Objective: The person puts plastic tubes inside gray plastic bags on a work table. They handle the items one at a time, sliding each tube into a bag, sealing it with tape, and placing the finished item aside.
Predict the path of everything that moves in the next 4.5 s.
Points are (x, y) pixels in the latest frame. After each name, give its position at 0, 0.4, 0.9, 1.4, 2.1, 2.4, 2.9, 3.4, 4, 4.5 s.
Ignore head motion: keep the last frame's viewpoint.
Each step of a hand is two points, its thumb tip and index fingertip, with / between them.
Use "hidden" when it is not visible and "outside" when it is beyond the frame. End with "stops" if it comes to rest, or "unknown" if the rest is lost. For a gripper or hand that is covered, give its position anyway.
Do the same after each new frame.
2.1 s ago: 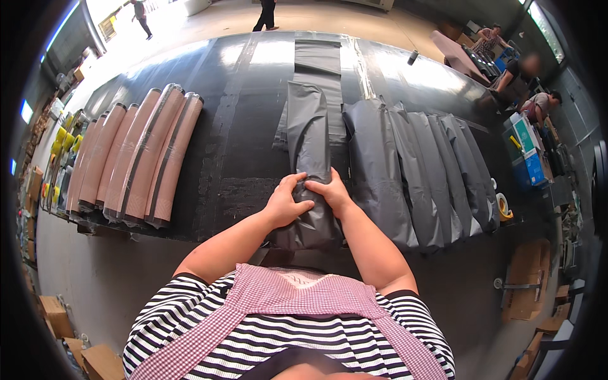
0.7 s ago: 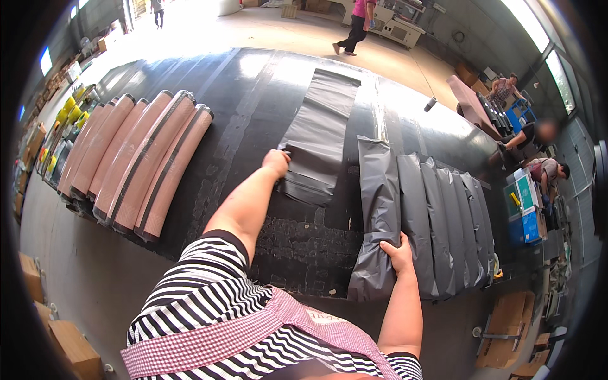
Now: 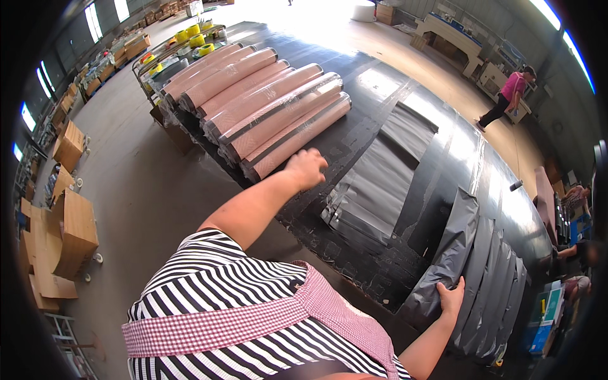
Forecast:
pink plastic-wrapped tube: (283, 114) (287, 116) (350, 201) (385, 268) (344, 276) (349, 267) (361, 237) (359, 248) hidden hidden
gray plastic bag: (382, 176) (382, 176) (382, 176) (384, 174) (389, 162) (390, 154) (400, 152) (397, 168) (381, 190) (372, 199)
left hand: (319, 181)/(321, 166) (272, 135)/(278, 102) (319, 198)/(331, 216) (352, 214)/(356, 213) (366, 204)/(363, 202) (373, 194)/(375, 194) (383, 172)/(385, 173) (363, 199)/(366, 198) (343, 236)/(347, 237) (302, 266)/(303, 257)
right hand: (440, 282)/(461, 275) (352, 247)/(369, 231) (373, 203)/(356, 190) (391, 268)/(392, 261) (309, 311)/(357, 294) (314, 298)/(362, 284) (368, 237)/(386, 237) (386, 232)/(387, 228) (347, 268)/(345, 270) (333, 278)/(334, 275)

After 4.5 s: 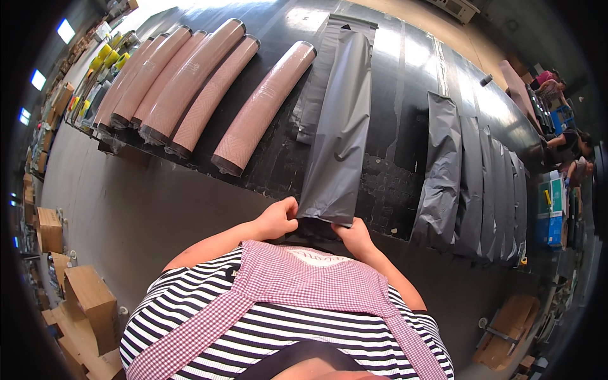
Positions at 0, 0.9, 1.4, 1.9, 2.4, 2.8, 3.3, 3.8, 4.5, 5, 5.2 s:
pink plastic-wrapped tube: (265, 104) (265, 104) (265, 104) (265, 104) (265, 104) (265, 104) (265, 104) (265, 104) (267, 97) (284, 116) (315, 121)
gray plastic bag: (340, 131) (327, 134) (332, 141) (336, 135) (340, 125) (338, 118) (336, 123) (336, 129) (345, 122) (413, 156) (404, 150)
left hand: (295, 226)/(293, 216) (287, 217)/(278, 210) (343, 228)/(347, 220) (199, 250)/(201, 245) (303, 166)/(310, 163) (302, 165)/(301, 161) (313, 144)/(319, 143) (319, 129)/(310, 133) (260, 139)/(248, 96) (268, 131)/(287, 122) (305, 136)/(318, 122)
right hand: (330, 226)/(331, 222) (338, 224)/(340, 232) (346, 228)/(345, 229) (350, 234)/(343, 235) (364, 186)/(366, 176) (354, 172)/(351, 167) (368, 157)/(364, 158) (356, 152)/(360, 159) (346, 136)/(368, 123) (412, 182)/(437, 160) (373, 155)/(391, 137)

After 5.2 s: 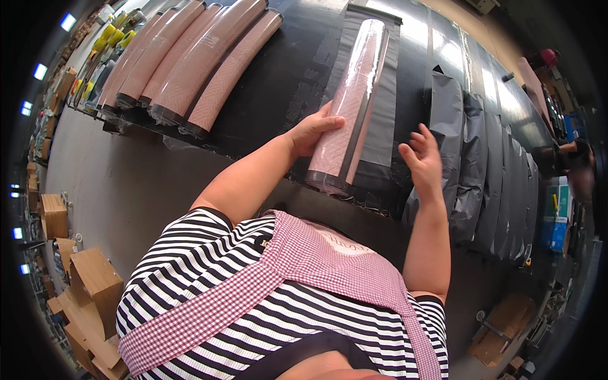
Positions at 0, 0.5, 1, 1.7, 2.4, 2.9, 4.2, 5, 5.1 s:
pink plastic-wrapped tube: (351, 104) (410, 176) (366, 212) (355, 153) hidden hidden hidden hidden hidden
gray plastic bag: (382, 119) (363, 91) (366, 79) (370, 49) (353, 118) (361, 113) (349, 130) (361, 96) (367, 100)
left hand: (343, 121)/(351, 105) (340, 158)/(348, 150) (351, 134)/(353, 133) (357, 80)/(362, 78) (305, 213)/(304, 211) (311, 185)/(313, 163) (198, 234)/(198, 229) (327, 136)/(332, 138) (320, 137)/(329, 142)
right hand: (407, 145)/(424, 127) (413, 213)/(407, 190) (350, 286)/(384, 251) (349, 172)/(374, 163) (347, 236)/(343, 229) (344, 220)/(342, 210) (360, 234)/(358, 226) (370, 161)/(366, 158) (376, 170)/(371, 166)

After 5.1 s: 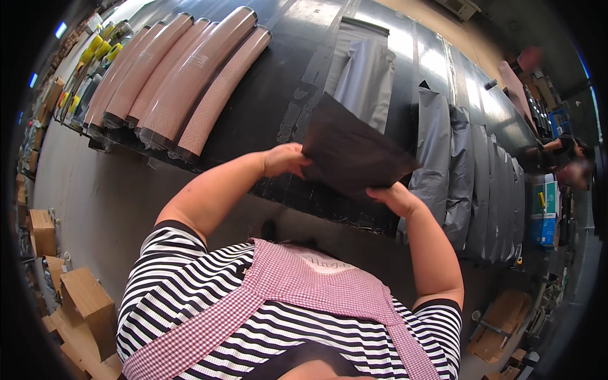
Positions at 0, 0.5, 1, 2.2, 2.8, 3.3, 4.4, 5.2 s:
pink plastic-wrapped tube: (193, 74) (193, 74) (193, 74) (311, 108) (388, 213) (352, 252) (343, 242) (337, 172)
gray plastic bag: (359, 123) (351, 143) (351, 141) (405, 159) stops
gray plastic bag: hidden hidden hidden (359, 102) (348, 114) (352, 112) (355, 105) (353, 74)
left hand: (312, 160)/(320, 165) (312, 142)/(306, 153) (327, 154)/(326, 150) (293, 166)/(282, 120) (332, 190)/(334, 186) (335, 177)/(334, 173) (339, 166)/(339, 167) (345, 101)/(346, 99)
right hand: (368, 190)/(362, 186) (376, 164)/(376, 174) (356, 158)/(378, 149) (348, 155)/(357, 135) (386, 282)/(393, 236) (329, 323)/(364, 289) (322, 316)/(358, 287) (359, 171)/(373, 169)

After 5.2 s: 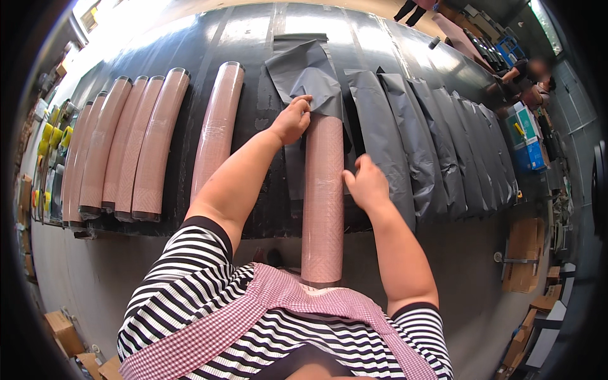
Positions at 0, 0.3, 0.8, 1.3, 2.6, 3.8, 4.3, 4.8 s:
gray plastic bag: (306, 84) (310, 83) (323, 132) (320, 142) (310, 182) (310, 174) (309, 161) (307, 152)
left hand: (307, 114)/(308, 112) (307, 123)/(307, 122) (314, 213)/(312, 214) (303, 234)/(299, 222) (344, 269)/(342, 261) (326, 252)/(328, 252) (238, 269)/(246, 257) (279, 202)/(280, 198)
right hand: (345, 178)/(357, 170) (345, 143)/(350, 140) (339, 240)/(332, 239) (336, 256)/(332, 257) (345, 267)/(347, 263) (345, 257)/(345, 259) (360, 247)/(357, 224) (335, 203)/(332, 197)

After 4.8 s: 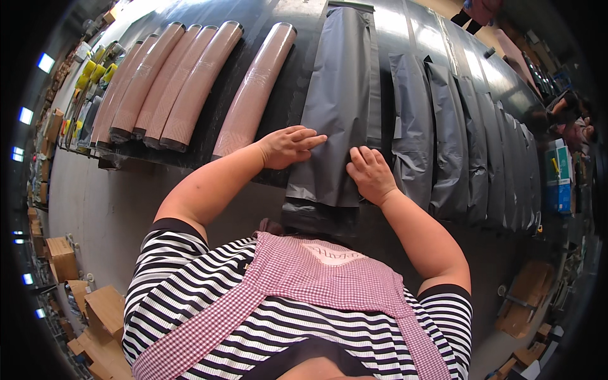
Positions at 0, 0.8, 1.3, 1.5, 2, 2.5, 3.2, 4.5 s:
pink plastic-wrapped tube: (255, 90) (255, 90) (255, 90) (255, 90) (255, 90) (255, 90) (226, 90) (335, 198)
gray plastic bag: (337, 114) (335, 118) (333, 126) (333, 125) (363, 119) (390, 120) (384, 116) (384, 116)
gray plastic bag: hidden hidden hidden hidden (326, 140) (317, 109) (311, 92) (299, 123)
stack of flat gray plastic bags: (374, 104) (374, 104) (374, 104) (374, 104) (327, 121) (316, 114) (297, 148) (299, 109)
left hand: (301, 157)/(303, 153) (305, 137)/(312, 133) (306, 135)/(299, 134) (313, 136)/(314, 119) (321, 126)/(303, 113) (286, 102)/(286, 93) (242, 100)/(226, 72) (293, 175)/(287, 166)
right hand: (356, 171)/(354, 164) (372, 148)/(367, 142) (361, 144)/(367, 144) (346, 136)/(369, 116) (368, 125)/(371, 113) (388, 130)/(416, 109) (296, 189)/(299, 168) (309, 286)/(342, 245)

